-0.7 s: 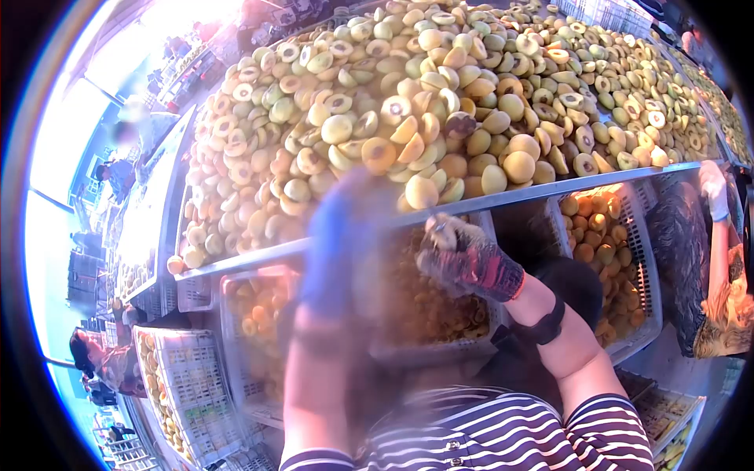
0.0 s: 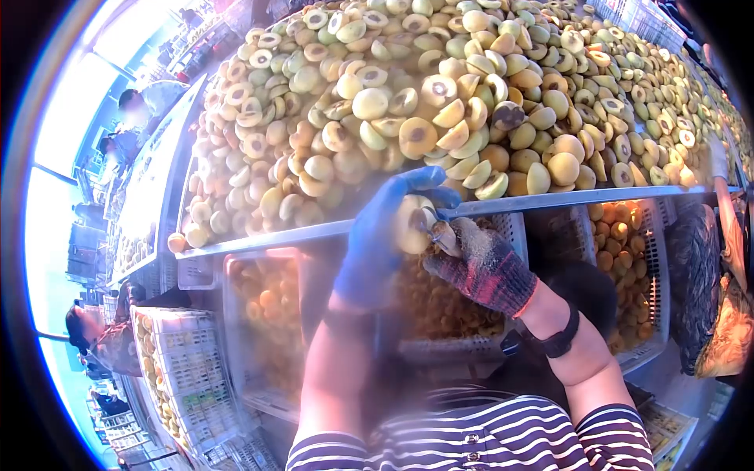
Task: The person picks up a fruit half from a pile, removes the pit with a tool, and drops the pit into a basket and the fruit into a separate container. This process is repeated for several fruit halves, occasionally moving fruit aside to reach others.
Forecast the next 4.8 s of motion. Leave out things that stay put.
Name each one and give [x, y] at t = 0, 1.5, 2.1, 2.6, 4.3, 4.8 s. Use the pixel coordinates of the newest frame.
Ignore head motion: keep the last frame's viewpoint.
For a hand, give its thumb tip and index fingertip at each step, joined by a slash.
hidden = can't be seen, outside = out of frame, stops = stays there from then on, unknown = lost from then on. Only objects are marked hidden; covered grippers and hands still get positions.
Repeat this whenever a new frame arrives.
metal pitting tool: [441, 231] [415, 288] [454, 280] [483, 245] [437, 285] [437, 258]
pale yellow fruit half: [412, 224] [422, 267] hidden hidden hidden hidden
left hand: [432, 203]/[441, 172] [420, 241]/[439, 249] [294, 238]/[283, 217] [483, 201]/[468, 167] [261, 272]/[252, 251] [455, 191]/[435, 164]
right hand: [430, 263]/[435, 224] [414, 309]/[399, 286] [471, 325]/[446, 293] [485, 278]/[476, 253] [455, 313]/[451, 292] [494, 283]/[492, 277]

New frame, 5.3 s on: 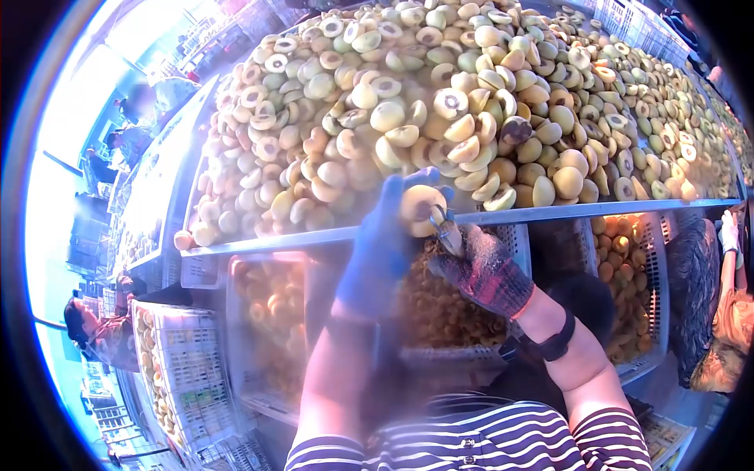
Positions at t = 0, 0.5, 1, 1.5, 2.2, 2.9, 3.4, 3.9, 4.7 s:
metal pitting tool: [447, 232] [434, 237] [436, 237] [436, 254] [420, 273] [459, 284] [469, 229] [425, 244] [412, 259]
yellow fruit half: [422, 210] [403, 217] [414, 226] [416, 235] [420, 250] hidden hidden hidden hidden
left hand: [431, 207]/[424, 171] [387, 193]/[415, 192] [404, 195]/[422, 199] [426, 212]/[441, 207] [413, 199]/[441, 225] [265, 247]/[261, 223] [400, 166]/[406, 149] [383, 208]/[408, 193] [382, 206]/[411, 211]
right hand: [433, 265]/[444, 237] [431, 249]/[440, 230] [446, 249]/[449, 242] [426, 271]/[422, 248] [430, 298]/[419, 291] [470, 294]/[469, 281] [464, 254]/[471, 228] [415, 269]/[430, 244] [399, 283]/[405, 278]

